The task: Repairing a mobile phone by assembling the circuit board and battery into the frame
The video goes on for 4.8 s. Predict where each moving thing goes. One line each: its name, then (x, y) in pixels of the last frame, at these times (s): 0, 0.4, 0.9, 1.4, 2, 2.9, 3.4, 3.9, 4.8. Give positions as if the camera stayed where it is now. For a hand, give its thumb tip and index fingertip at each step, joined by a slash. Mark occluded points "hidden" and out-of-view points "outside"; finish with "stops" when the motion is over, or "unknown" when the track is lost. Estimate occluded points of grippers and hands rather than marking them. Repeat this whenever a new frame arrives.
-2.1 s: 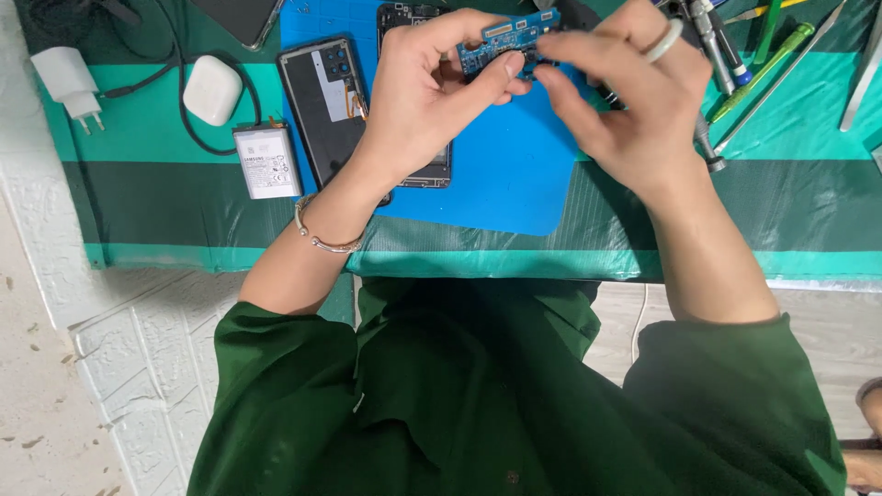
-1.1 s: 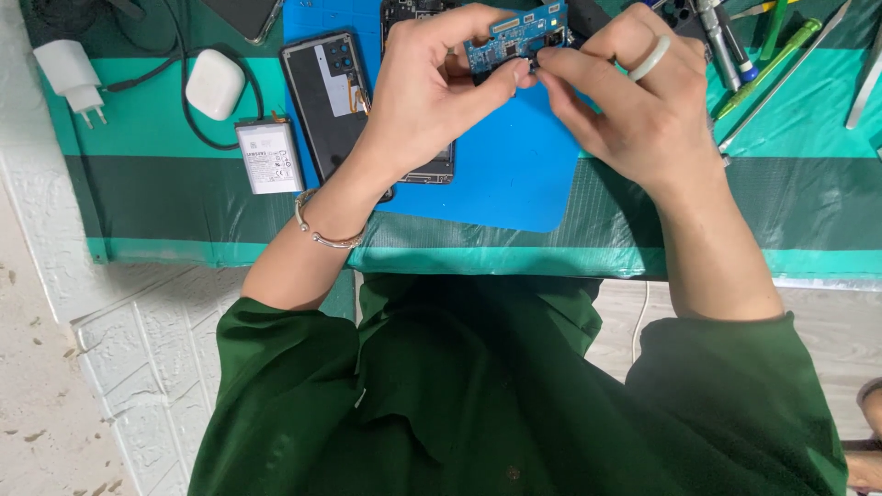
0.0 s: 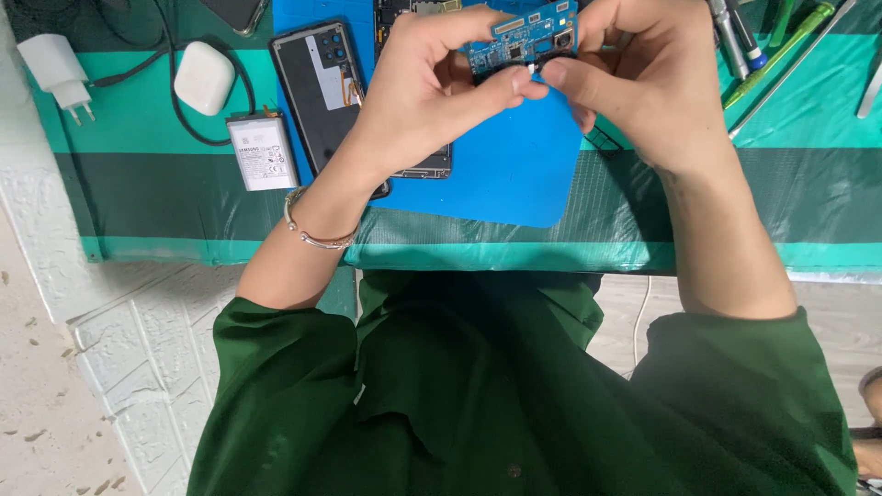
blue circuit board: (524, 39) (517, 33) (521, 41) (519, 47) (517, 52) (477, 5) (498, 10) (504, 21) (515, 36)
small camera module with silver connector: (536, 68) (534, 64) (530, 60) (534, 59) (535, 64) (513, 83) (560, 15) (527, 54) hidden
left hand: (534, 75)/(545, 61) (523, 62)/(529, 58) (525, 64)/(532, 78) (528, 65)/(531, 79) (525, 60)/(528, 73) (478, 21)/outside (492, 29)/outside (503, 45)/(531, 6) (529, 66)/(540, 44)
right hand: (543, 63)/(577, 78) (544, 73)/(544, 49) (543, 65)/(547, 50) (543, 65)/(549, 51) (546, 69)/(561, 60) (513, 85)/(508, 71) (563, 31)/(575, 23) (543, 77)/(537, 54) (542, 72)/(542, 55)

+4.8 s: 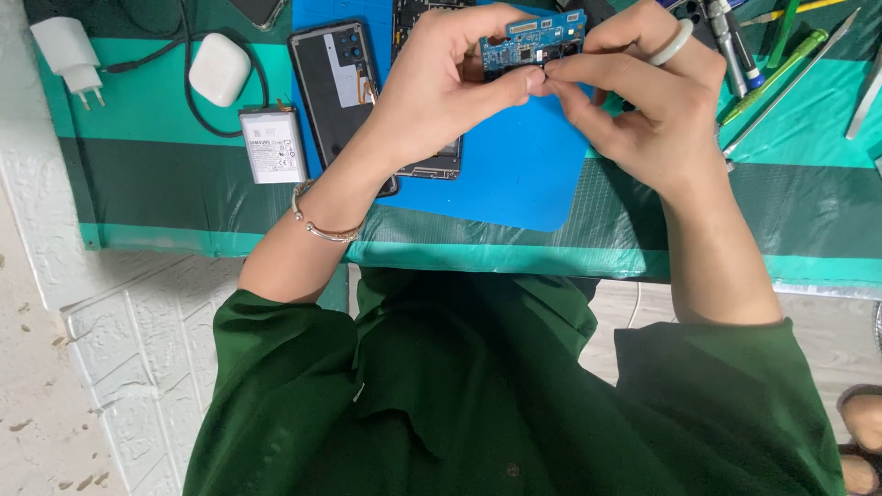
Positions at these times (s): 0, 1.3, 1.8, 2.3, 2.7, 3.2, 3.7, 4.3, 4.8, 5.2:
blue circuit board: (533, 44) hidden hidden hidden (513, 7) (539, 15) (559, 29) (563, 46) (557, 63) (547, 31)
small camera module with silver connector: hidden (511, 26) (500, 34) (536, 21) (576, 23) (572, 30) (569, 40) (573, 57) stops
right hand: (557, 80)/(557, 64) (605, 22)/(618, 9) (490, 35)/(510, 23) (561, 3)/(561, 22) (608, 10)/(589, 15) (571, 45)/(580, 20) (566, 59)/outside (566, 67)/outside (565, 79)/(606, 18) (566, 77)/(586, 69)

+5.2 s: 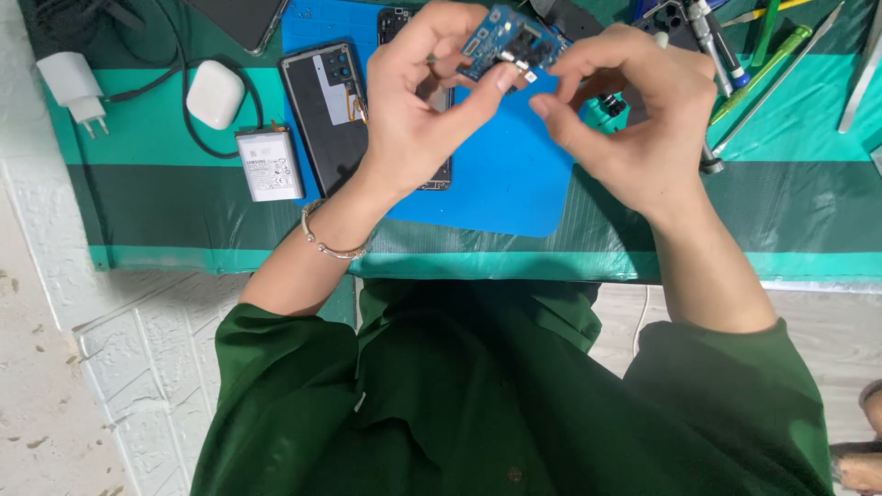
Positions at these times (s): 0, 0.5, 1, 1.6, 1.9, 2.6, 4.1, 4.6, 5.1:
blue circuit board: (513, 45) (513, 63) (508, 62) (532, 38) (563, 25) (563, 38) (523, 46) (507, 61) (490, 66)
phone frame with orange flex cable: (415, 99) (415, 99) (415, 99) (415, 99) (415, 99) (417, 102) (428, 105) (456, 110) (469, 118)
small camera module with silver connector: (528, 74) (540, 69) (536, 61) (539, 19) (543, 18) (551, 17) (529, 22) (511, 42) (498, 45)
left hand: (508, 73)/(498, 40) (523, 84)/(514, 52) (521, 78)/(511, 14) (490, 55)/(499, 18) (458, 21)/outside (427, 4)/(427, 5) (436, 43)/(430, 7) (432, 31)/(475, 2) (424, 26)/(488, 7)
right hand: (537, 88)/(555, 79) (553, 57)/(561, 60) (548, 61)/(548, 60) (565, 41)/(578, 55) (613, 14)/(623, 36) (598, 21)/(609, 41) (564, 44)/(561, 56) (547, 63)/(544, 71) (534, 73)/(531, 83)

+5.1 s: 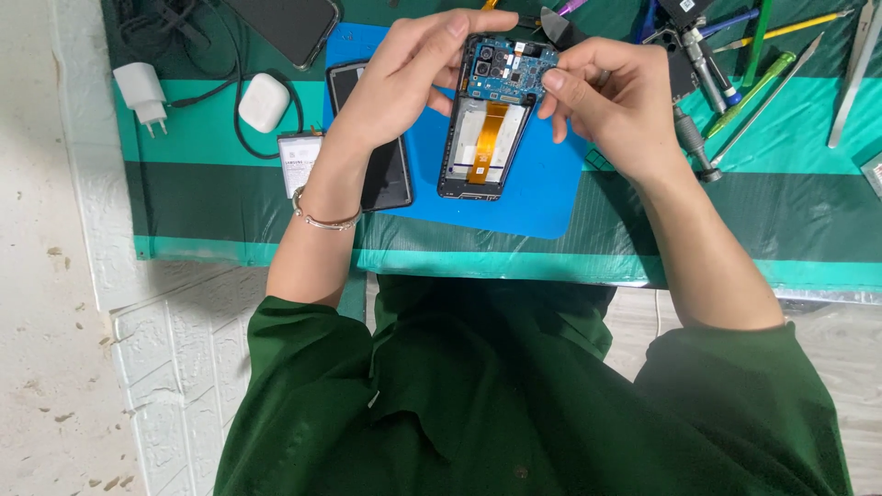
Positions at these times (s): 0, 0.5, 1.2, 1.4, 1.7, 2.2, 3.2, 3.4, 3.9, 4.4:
blue circuit board: (511, 72) (509, 72) (569, 33) (588, 27) (595, 29) (595, 28) (612, 25) (601, 30) (552, 62) (501, 90)
phone frame with orange flex cable: (491, 118) (490, 118) (492, 117) (493, 114) (490, 113) (490, 98) (464, 112) (452, 119) (455, 144) (462, 151)
small camera module with silver connector: (520, 48) (515, 50) hidden hidden hidden hidden hidden hidden (547, 35) (505, 67)
left hand: (459, 30)/(511, 21) (470, 39)/(512, 25) (482, 69)/(509, 25) (480, 64)/(509, 22) (472, 54)/(504, 22) (466, 40)/outside (449, 32)/(470, 33) (432, 40)/(437, 31) (443, 58)/(441, 63) (451, 85)/(483, 67)
right hand: (549, 77)/(546, 87) (544, 80)/(547, 84) (609, 45)/(616, 52) (630, 34)/(645, 49) (642, 23)/(648, 45) (643, 22)/(638, 34) (668, 15)/(656, 22) (656, 22)/(647, 29) (592, 44)/(589, 51) (536, 86)/(540, 92)

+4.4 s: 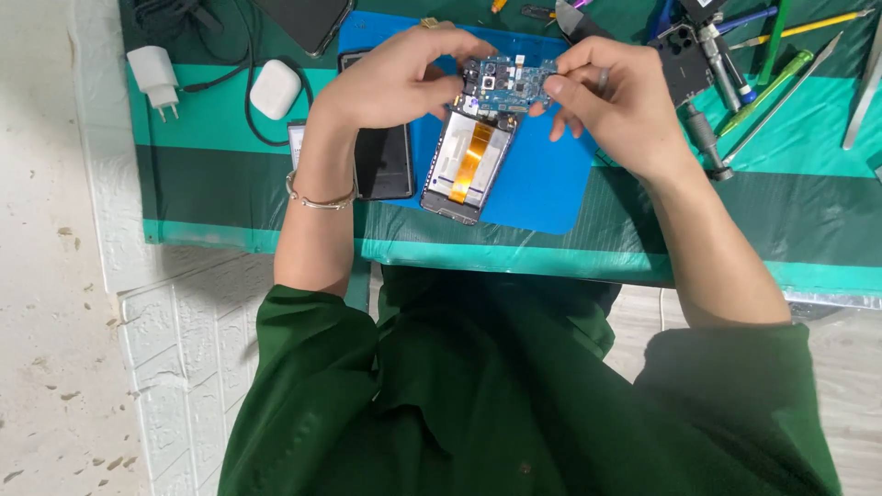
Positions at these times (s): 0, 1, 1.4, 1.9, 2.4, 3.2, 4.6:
blue circuit board: (514, 84) (534, 55) (537, 55) (537, 54) (539, 53) (539, 59) (543, 63)
phone frame with orange flex cable: (473, 145) (512, 103) (516, 102) (518, 101) (522, 100) (528, 103) (531, 107)
small camera module with silver connector: (520, 61) (544, 32) (548, 31) (547, 32) (550, 33) stops
left hand: (464, 78)/(497, 61) (487, 52)/(515, 7) (495, 70)/(520, 7) (506, 75)/(529, 7) (512, 69)/(532, 14) (520, 72)/(540, 25) (520, 70)/(543, 26)
right hand: (550, 81)/(553, 87) (571, 63)/(572, 60) (574, 63)/(574, 62) (574, 64)/(579, 60) (569, 58)/(603, 43) (575, 67)/(579, 67) (580, 55)/(608, 38)

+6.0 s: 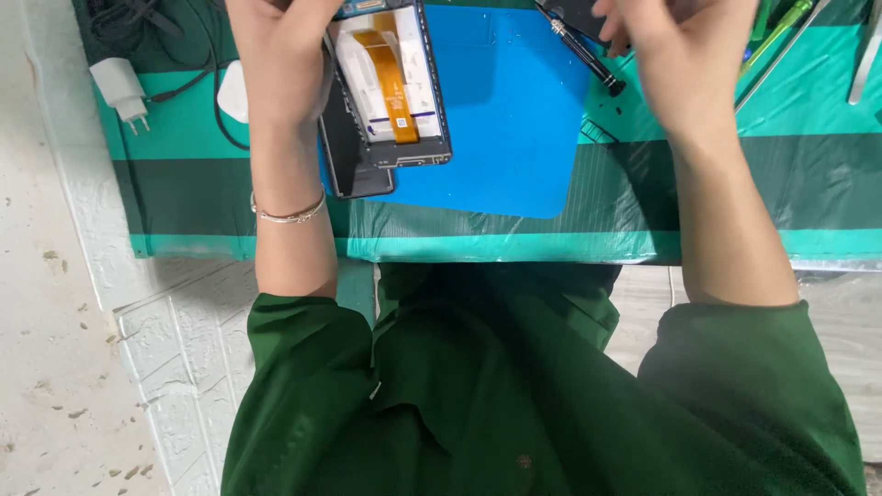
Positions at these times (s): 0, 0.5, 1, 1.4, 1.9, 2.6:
blue circuit board: hidden (450, 19) (488, 41) (492, 44) (495, 59) hidden
phone frame with orange flex cable: hidden (446, 85) (483, 92) (486, 94) (489, 99) (505, 120)
small camera module with silver connector: hidden hidden (489, 14) (494, 20) (496, 44) hidden
right hand: outside/(608, 11) (527, 47)/(531, 42) (527, 52)/(532, 52) (531, 48)/(542, 60) (526, 76)/(547, 81) (538, 128)/(535, 101)

